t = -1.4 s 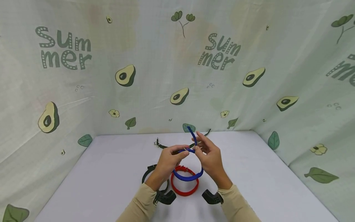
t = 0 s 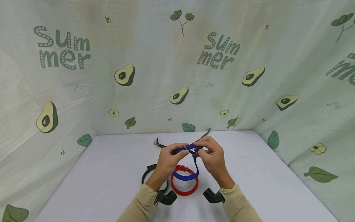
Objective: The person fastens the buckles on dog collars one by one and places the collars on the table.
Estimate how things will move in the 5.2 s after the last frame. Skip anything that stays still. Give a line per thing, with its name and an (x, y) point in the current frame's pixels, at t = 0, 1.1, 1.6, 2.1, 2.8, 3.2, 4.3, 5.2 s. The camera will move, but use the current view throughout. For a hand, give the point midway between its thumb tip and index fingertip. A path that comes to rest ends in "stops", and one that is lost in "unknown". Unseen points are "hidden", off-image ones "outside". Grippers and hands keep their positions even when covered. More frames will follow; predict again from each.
left hand: (190, 151) (187, 149) (184, 147) (179, 142) (185, 145) (191, 152) stops

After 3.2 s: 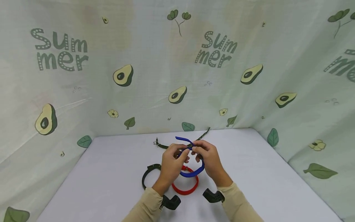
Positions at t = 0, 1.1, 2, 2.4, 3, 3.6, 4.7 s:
blue dog collar: (190, 161) (191, 161) (190, 164) (190, 165) (187, 164) (186, 164) (184, 166)
left hand: (190, 151) (191, 150) (189, 150) (189, 151) (182, 148) (186, 150) (190, 152)

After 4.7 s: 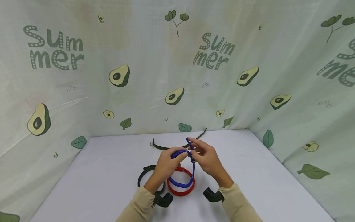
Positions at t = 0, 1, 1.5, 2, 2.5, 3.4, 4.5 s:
blue dog collar: (181, 168) (180, 168) (181, 168) (181, 169) (182, 166) (183, 166) (192, 166)
left hand: (187, 153) (184, 153) (187, 154) (186, 153) (178, 149) (178, 149) (185, 156)
right hand: (190, 147) (189, 150) (192, 152) (189, 154) (187, 154) (187, 155) (197, 155)

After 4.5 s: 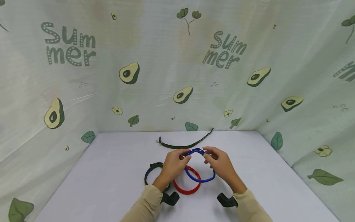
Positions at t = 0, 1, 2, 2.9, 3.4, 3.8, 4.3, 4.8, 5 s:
blue dog collar: (200, 165) (203, 171) (214, 173) stops
left hand: (192, 155) (194, 165) (205, 176) (205, 177) (203, 175) (186, 165) (173, 154) (168, 150) (167, 148)
right hand: (204, 154) (211, 164) (220, 167) (220, 169) (221, 168) (219, 160) (212, 149) (208, 143) (207, 142)

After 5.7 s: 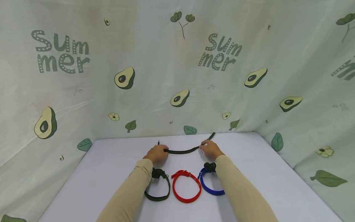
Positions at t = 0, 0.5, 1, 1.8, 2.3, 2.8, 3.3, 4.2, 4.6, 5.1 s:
dark green dog collar: (185, 152) (185, 155) (188, 154) (195, 172) (198, 182) (198, 183) (197, 185) (197, 188) stops
left hand: (168, 153) (167, 155) (170, 153) (176, 161) (173, 164) (176, 169) (179, 168) (184, 168) (188, 168) (188, 167)
right hand: (202, 146) (204, 147) (209, 150) (219, 149) (221, 158) (216, 164) (207, 167) (202, 170) stops

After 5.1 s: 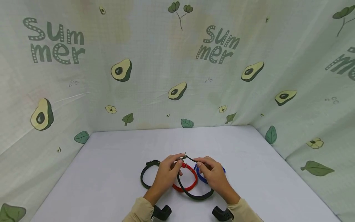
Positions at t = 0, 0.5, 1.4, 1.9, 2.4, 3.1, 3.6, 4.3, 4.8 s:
dark green dog collar: (195, 178) (195, 178) (190, 167) (192, 161) (192, 161) (192, 159) (190, 160) (189, 163) (187, 163)
left hand: (185, 159) (187, 162) (180, 150) (184, 146) (180, 144) (188, 149) stops
right hand: (197, 164) (197, 164) (188, 152) (188, 152) (191, 152) (194, 148) (196, 144) (201, 143) (201, 147)

